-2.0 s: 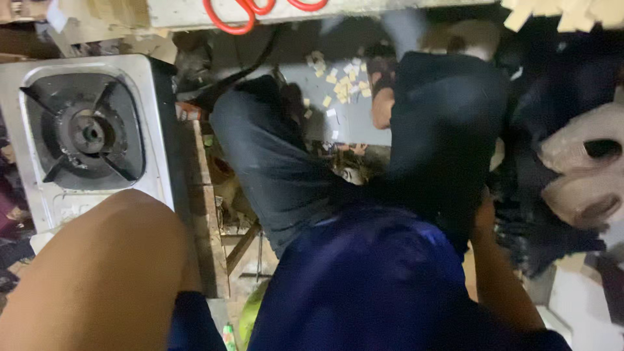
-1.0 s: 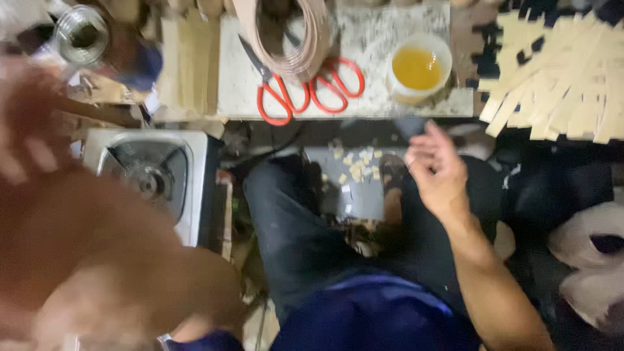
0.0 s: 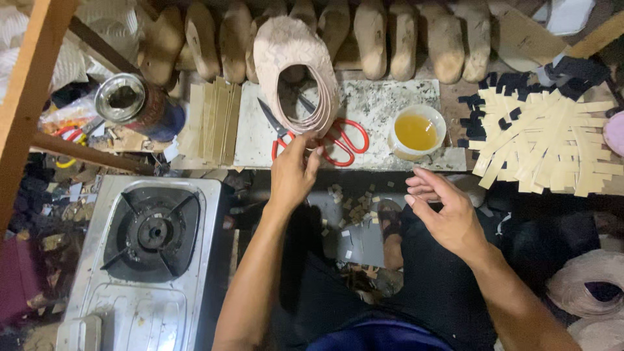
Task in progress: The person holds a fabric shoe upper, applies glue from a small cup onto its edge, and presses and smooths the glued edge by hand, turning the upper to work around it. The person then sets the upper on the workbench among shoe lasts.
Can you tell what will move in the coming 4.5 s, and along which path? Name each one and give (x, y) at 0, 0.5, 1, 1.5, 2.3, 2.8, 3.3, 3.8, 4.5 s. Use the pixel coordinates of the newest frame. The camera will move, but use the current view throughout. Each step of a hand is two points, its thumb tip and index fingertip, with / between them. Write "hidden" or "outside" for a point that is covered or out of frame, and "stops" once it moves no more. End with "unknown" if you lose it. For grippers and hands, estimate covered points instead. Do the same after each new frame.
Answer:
pale pink lace shoe upper: (295, 70) (300, 85) (304, 214) (294, 223) (359, 254) (349, 242) (315, 265) (347, 262) (345, 256)
left hand: (321, 150)/(315, 135) (295, 145)/(297, 150) (304, 220)/(290, 211) (336, 214)/(347, 215) (351, 214)/(363, 215) (333, 214)/(338, 200) (321, 214)/(326, 209) (350, 207)/(359, 197) (340, 198)/(345, 184)
right hand: (409, 200)/(415, 167) (423, 181)/(425, 154) (402, 168)/(413, 139) (391, 217)/(389, 199) (394, 220)/(372, 215) (411, 184)/(400, 169) (408, 164)/(420, 147) (384, 224)/(364, 210) (382, 234)/(372, 205)

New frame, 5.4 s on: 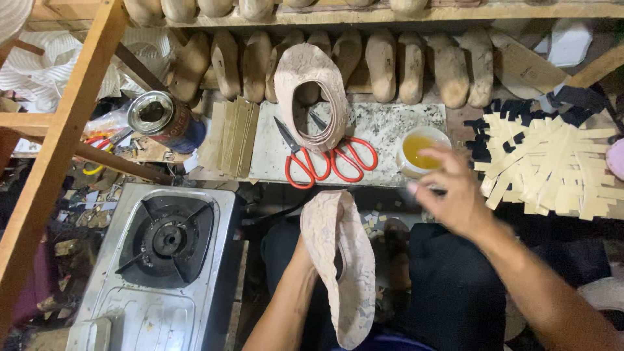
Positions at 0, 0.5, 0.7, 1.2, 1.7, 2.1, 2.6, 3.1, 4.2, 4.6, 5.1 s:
pale pink lace shoe upper: (339, 263) (354, 267) (341, 265) (337, 259) (330, 256) (344, 263) (338, 258) (332, 250) (337, 268) (332, 277) (329, 278)
left hand: (340, 206)/(344, 206) (353, 209)/(363, 202) (346, 204)/(347, 194) (357, 235)/(367, 238) (347, 231)/(360, 232) (365, 238)/(382, 239) (354, 226)/(371, 227) (343, 214)/(354, 210) (367, 253)/(383, 254) (364, 257)/(381, 260) (361, 248)/(375, 246)
right hand: (411, 195)/(416, 188) (391, 228)/(376, 215) (395, 241)/(378, 231) (400, 185)/(405, 163) (410, 216)/(409, 207) (396, 240)/(380, 225) (402, 251)/(383, 242) (387, 258)/(383, 226) (403, 255)/(384, 243) (402, 258)/(388, 255) (404, 256)/(397, 237)

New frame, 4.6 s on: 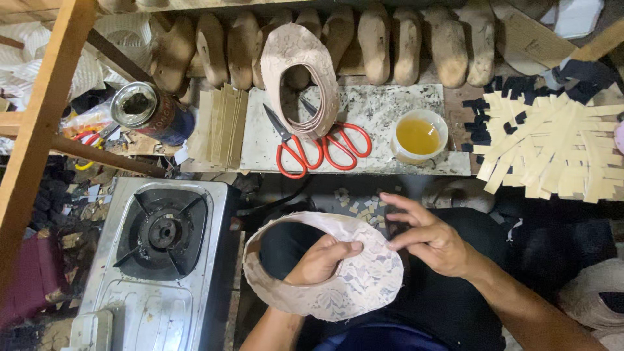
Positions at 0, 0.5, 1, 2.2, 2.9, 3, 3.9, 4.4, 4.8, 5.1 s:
pale pink lace shoe upper: (327, 266) (324, 268) (319, 263) (321, 246) (341, 253) (343, 257) (342, 250) (343, 242) (338, 243) (345, 245)
left hand: (359, 246)/(376, 249) (356, 237)/(370, 234) (355, 239)/(368, 228) (320, 207)/(333, 213) (353, 225)/(366, 198) (352, 232)/(371, 199) (351, 217)/(361, 208) (353, 217)/(358, 213) (347, 218)/(349, 203) (356, 220)/(359, 201)
right hand: (398, 246)/(383, 244) (400, 244)/(393, 225) (394, 230)/(378, 217) (411, 168)/(415, 145) (391, 216)/(379, 198) (392, 210)/(378, 197) (400, 212)/(382, 205) (390, 183)/(393, 158) (410, 159)/(421, 154) (389, 230)/(377, 213)

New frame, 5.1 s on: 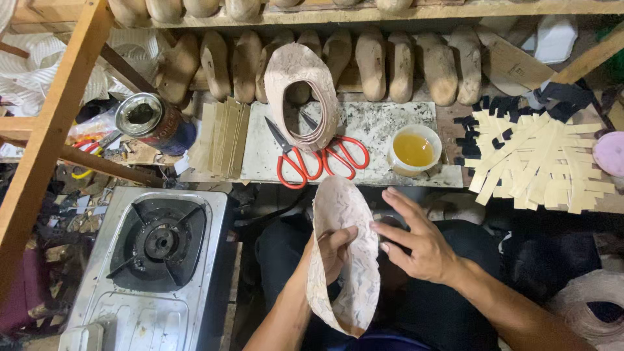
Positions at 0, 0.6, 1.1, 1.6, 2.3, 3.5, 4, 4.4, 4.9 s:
pale pink lace shoe upper: (343, 255) (344, 257) (341, 249) (333, 252) (338, 247) (320, 237) (329, 229) (324, 223) (339, 219)
left hand: (354, 230)/(356, 212) (352, 231)/(353, 210) (356, 231)/(361, 240) (344, 230)/(348, 249) (355, 226)/(350, 251) (340, 230)/(350, 233) (357, 231)/(370, 235) (349, 226)/(363, 224) (354, 222)/(360, 218)
right hand: (386, 240)/(374, 223) (392, 234)/(374, 227) (380, 220)/(379, 191) (406, 175)/(413, 169) (395, 242)/(376, 236) (407, 177)/(417, 169) (382, 235)/(366, 219) (387, 261)/(370, 251) (393, 284)/(372, 278)

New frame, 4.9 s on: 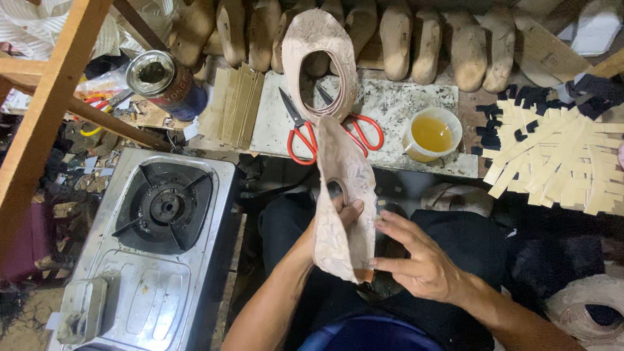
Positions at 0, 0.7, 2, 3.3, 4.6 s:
pale pink lace shoe upper: (345, 200) (339, 199) (529, 282) outside outside
left hand: (360, 204)/(366, 201) (365, 206)/(373, 206) (337, 231)/(337, 231) (326, 248)/(327, 244) (324, 256)/(328, 251)
right hand: (394, 269)/(374, 260) (379, 261)/(375, 249) outside outside outside

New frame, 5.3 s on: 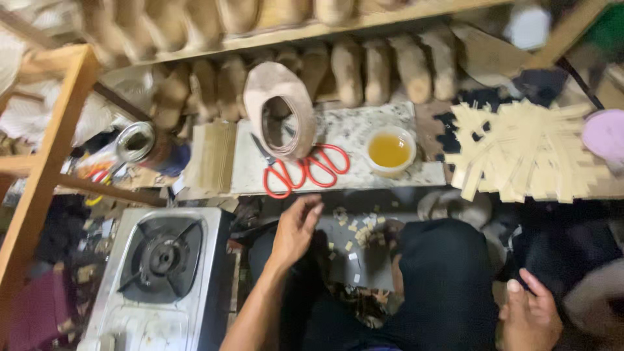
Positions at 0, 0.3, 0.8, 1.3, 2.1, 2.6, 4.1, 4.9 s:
pale pink lace shoe upper: (278, 107) (278, 107) (285, 140) (257, 235) (286, 279) (277, 279) (336, 268) (276, 285)
left hand: (320, 209)/(319, 200) (304, 174)/(291, 149) (284, 193)/(286, 200) (295, 231)/(293, 228) (298, 252)/(302, 250) (296, 251)/(304, 247) (339, 229)/(352, 229) (303, 236)/(316, 231)
right hand: (512, 283)/(522, 275) (434, 261)/(441, 238) (414, 264)/(420, 245) (384, 188)/(389, 166) (298, 163)/(291, 140) (389, 184)/(400, 154) (377, 244)/(358, 241) (389, 176)/(399, 148)

